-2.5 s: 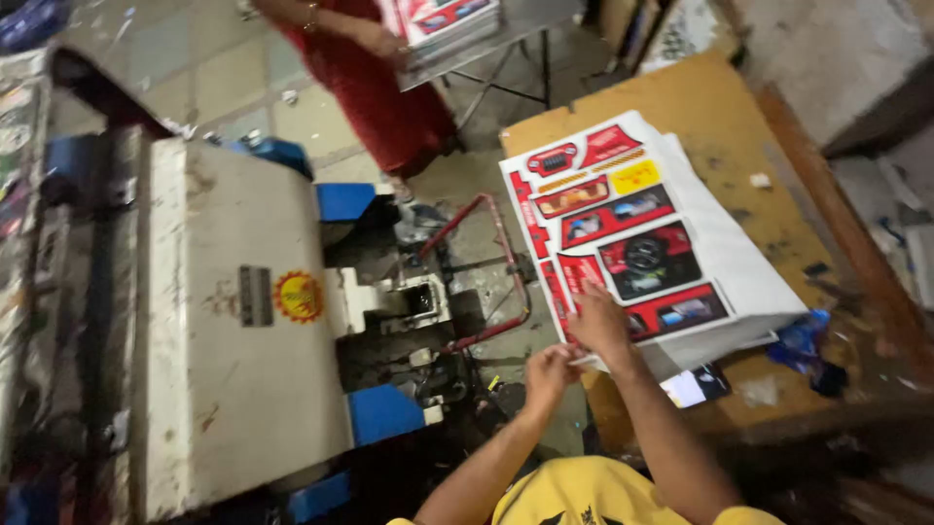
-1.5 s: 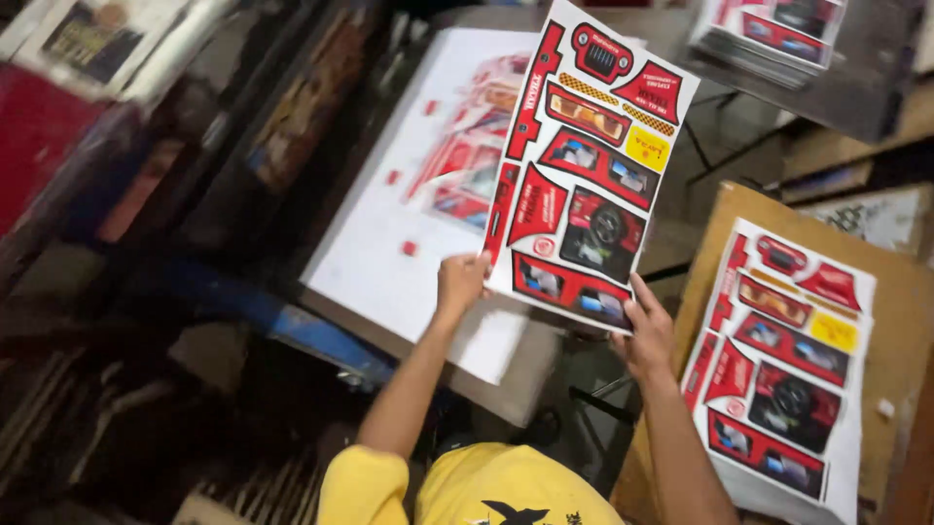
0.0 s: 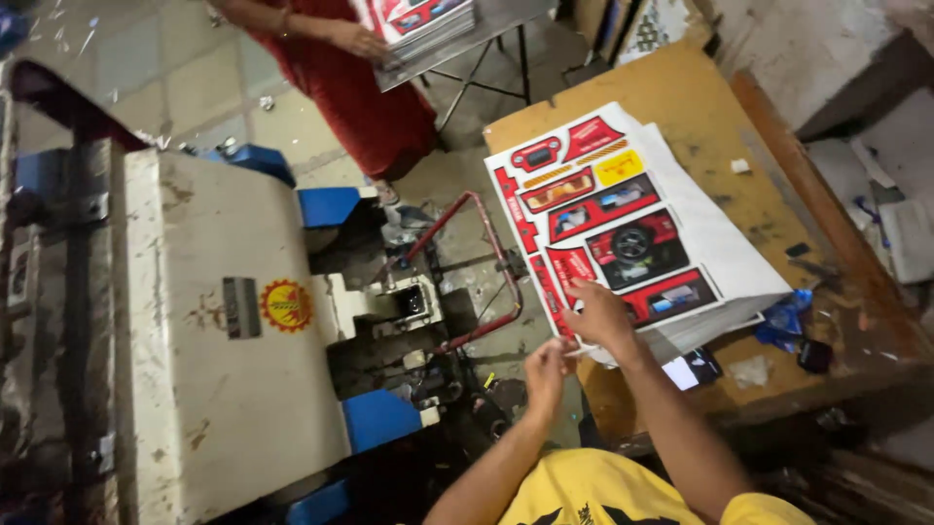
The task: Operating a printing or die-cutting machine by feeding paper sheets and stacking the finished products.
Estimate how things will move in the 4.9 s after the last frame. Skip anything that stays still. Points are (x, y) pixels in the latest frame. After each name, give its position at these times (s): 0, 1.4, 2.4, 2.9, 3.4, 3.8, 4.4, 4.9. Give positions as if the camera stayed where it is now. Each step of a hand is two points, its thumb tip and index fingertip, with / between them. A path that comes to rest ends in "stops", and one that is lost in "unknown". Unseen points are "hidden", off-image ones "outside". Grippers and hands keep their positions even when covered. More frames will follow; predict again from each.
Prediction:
red car sticker sheet: (601, 226) (302, 308) hidden hidden (436, 1) stops
red car sticker sheet: hidden (489, 272) (606, 228) (591, 225) (327, 262) (289, 310) hidden hidden
red car sticker sheet: hidden hidden hidden hidden (600, 217) (600, 217) (600, 217) (627, 222)
left hand: (558, 340)/(566, 336) (303, 374)/(309, 383) (568, 341)/(574, 337) (561, 305)/(566, 288) (347, 376)/(364, 377) (287, 376)/(293, 382) (385, 410)/(397, 407) (587, 344)/(598, 350)
right hand: (562, 309)/(567, 284) (367, 328)/(356, 310) (567, 315)/(571, 287) (674, 299)/(686, 278) (447, 293)/(439, 267) (378, 320)/(373, 307) (558, 318)/(563, 285) (587, 311)/(589, 297)

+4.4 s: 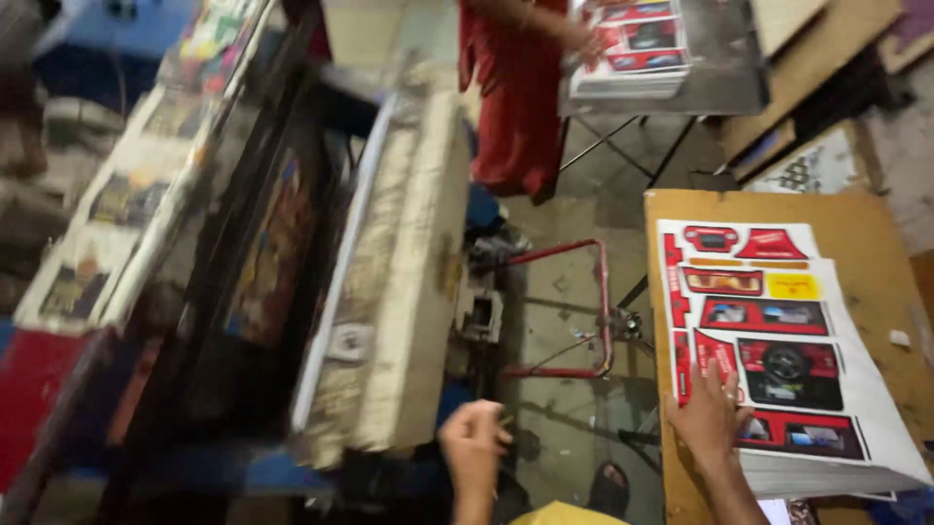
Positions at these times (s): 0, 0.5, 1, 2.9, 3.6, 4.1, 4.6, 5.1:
red car sticker sheet: (759, 332) (770, 337) (779, 335) hidden hidden (620, 35) stops
red car sticker sheet: hidden hidden hidden (841, 371) (770, 353) (495, 269) (394, 286) hidden
left hand: (488, 406)/(498, 409) (694, 436)/(699, 447) (740, 400)/(743, 382) (879, 521)/(872, 475) (733, 402)/(738, 394) (457, 339)/(462, 351) (365, 349)/(362, 355) (611, 435)/(620, 439)
right hand: (672, 397)/(693, 368) (695, 403)/(700, 390) (830, 448)/(858, 434) (678, 407)/(685, 373) (813, 422)/(817, 414) (584, 329)/(585, 302) (511, 327)/(506, 298) (675, 407)/(700, 365)

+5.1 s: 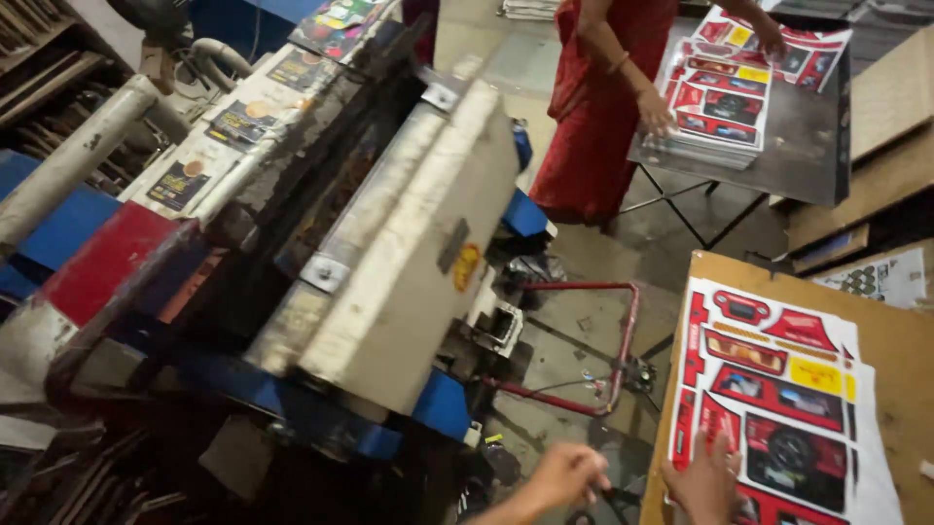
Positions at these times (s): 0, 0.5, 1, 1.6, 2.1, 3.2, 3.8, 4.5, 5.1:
red car sticker sheet: (771, 408) (792, 432) (741, 394) (477, 254) (727, 112) stops
red car sticker sheet: hidden hidden (797, 409) (797, 409) (797, 409) (743, 405) (574, 246) (463, 252) hidden
red car sticker sheet: hidden hidden hidden hidden hidden hidden (745, 383) (745, 383) (810, 417)
left hand: (591, 454)/(599, 462) (703, 500)/(698, 489) (710, 442)/(716, 427) (422, 298)/(420, 303) (389, 312)/(387, 311) (703, 450)/(706, 442) (476, 312)/(483, 326) (390, 304)/(388, 304) (652, 499)/(655, 499)
right hand: (667, 461)/(707, 427) (693, 461)/(714, 438) (768, 508)/(759, 494) (520, 319)/(533, 297) (601, 373)/(599, 352) (782, 515)/(815, 503) (605, 340)/(604, 319) (583, 357)/(584, 333) (683, 458)/(701, 444)

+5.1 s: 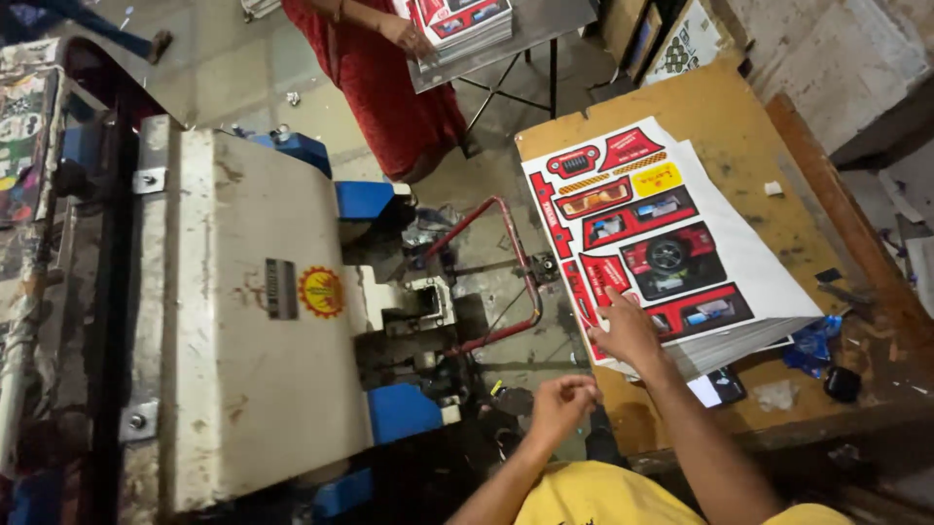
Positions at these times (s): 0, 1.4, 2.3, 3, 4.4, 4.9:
red car sticker sheet: (639, 241) (334, 304) hidden hidden outside outside
red car sticker sheet: hidden (657, 240) (657, 240) (659, 242) (452, 3) (452, 3)
left hand: (587, 385)/(592, 381) (332, 362)/(337, 365) (541, 390)/(545, 386) (632, 326)/(643, 323) (302, 395)/(303, 391) (596, 394)/(592, 390)
right hand: (592, 331)/(600, 309) (426, 324)/(425, 299) (603, 345)/(610, 299) (717, 318)/(739, 290) (470, 331)/(455, 318) (606, 335)/(610, 297)

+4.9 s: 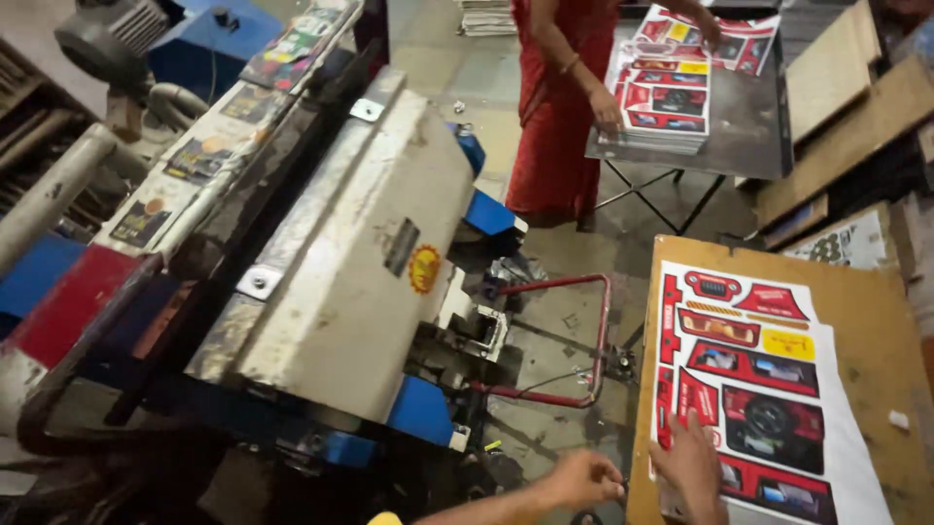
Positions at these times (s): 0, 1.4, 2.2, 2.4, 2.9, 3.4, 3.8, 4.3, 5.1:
red car sticker sheet: (744, 391) (482, 255) hidden hidden hidden hidden (676, 93) stops
red car sticker sheet: hidden (742, 368) (742, 368) (742, 368) (732, 392) (677, 341) (499, 238) (445, 260) hidden
left hand: (620, 491)/(616, 485) (408, 307)/(413, 317) (492, 380)/(497, 384) (619, 470)/(615, 467) (647, 437)/(652, 452) (623, 385)/(632, 375) (429, 312)/(434, 322) (375, 317)/(367, 328) (644, 455)/(651, 460)
right hand: (651, 445)/(675, 413) (514, 322)/(523, 299) (645, 422)/(675, 386) (648, 442)/(672, 406) (673, 443)/(691, 416) (725, 458)/(712, 448) (536, 321)/(545, 302) (505, 327)/(502, 305) (664, 434)/(686, 411)

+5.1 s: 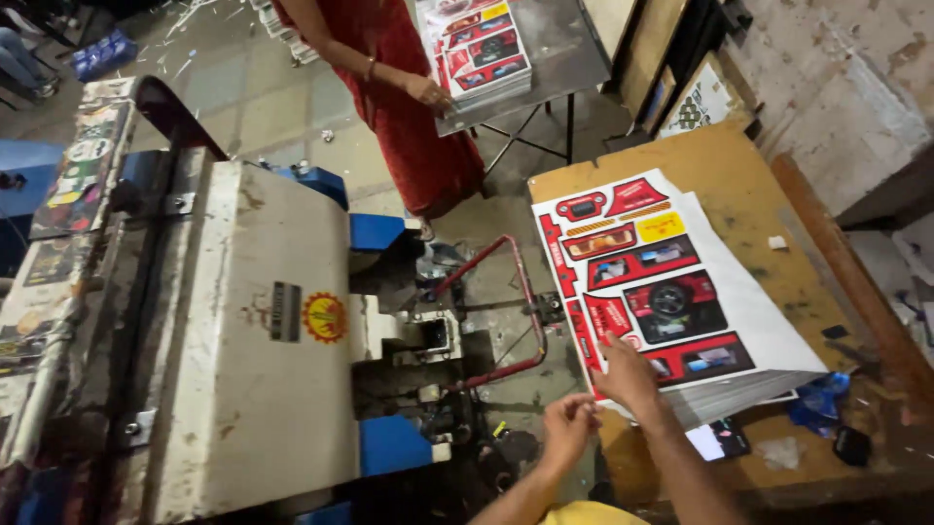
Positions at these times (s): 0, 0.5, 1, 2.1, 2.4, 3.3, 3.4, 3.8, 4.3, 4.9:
red car sticker sheet: (642, 284) (644, 300) (378, 283) hidden hidden (221, 360) stops
red car sticker sheet: hidden hidden (648, 285) (648, 285) (651, 288) (476, 276) (431, 279) (320, 338) (238, 370) hidden
left hand: (586, 404)/(595, 404) (604, 364)/(609, 356) (368, 387)/(386, 390) (466, 431)/(472, 424) (607, 436)/(612, 434) (456, 379)/(468, 377) (408, 388)/(427, 387) (302, 406)/(308, 408) (273, 453)/(292, 465) (603, 411)/(604, 403)
right hand: (594, 374)/(602, 342) (711, 375)/(738, 353) (483, 328)/(479, 308) (595, 383)/(610, 336) (606, 384)/(615, 353) (563, 345)/(559, 321) (532, 338)/(526, 315) (399, 365)/(397, 340) (527, 369)/(519, 340) (607, 376)/(604, 345)

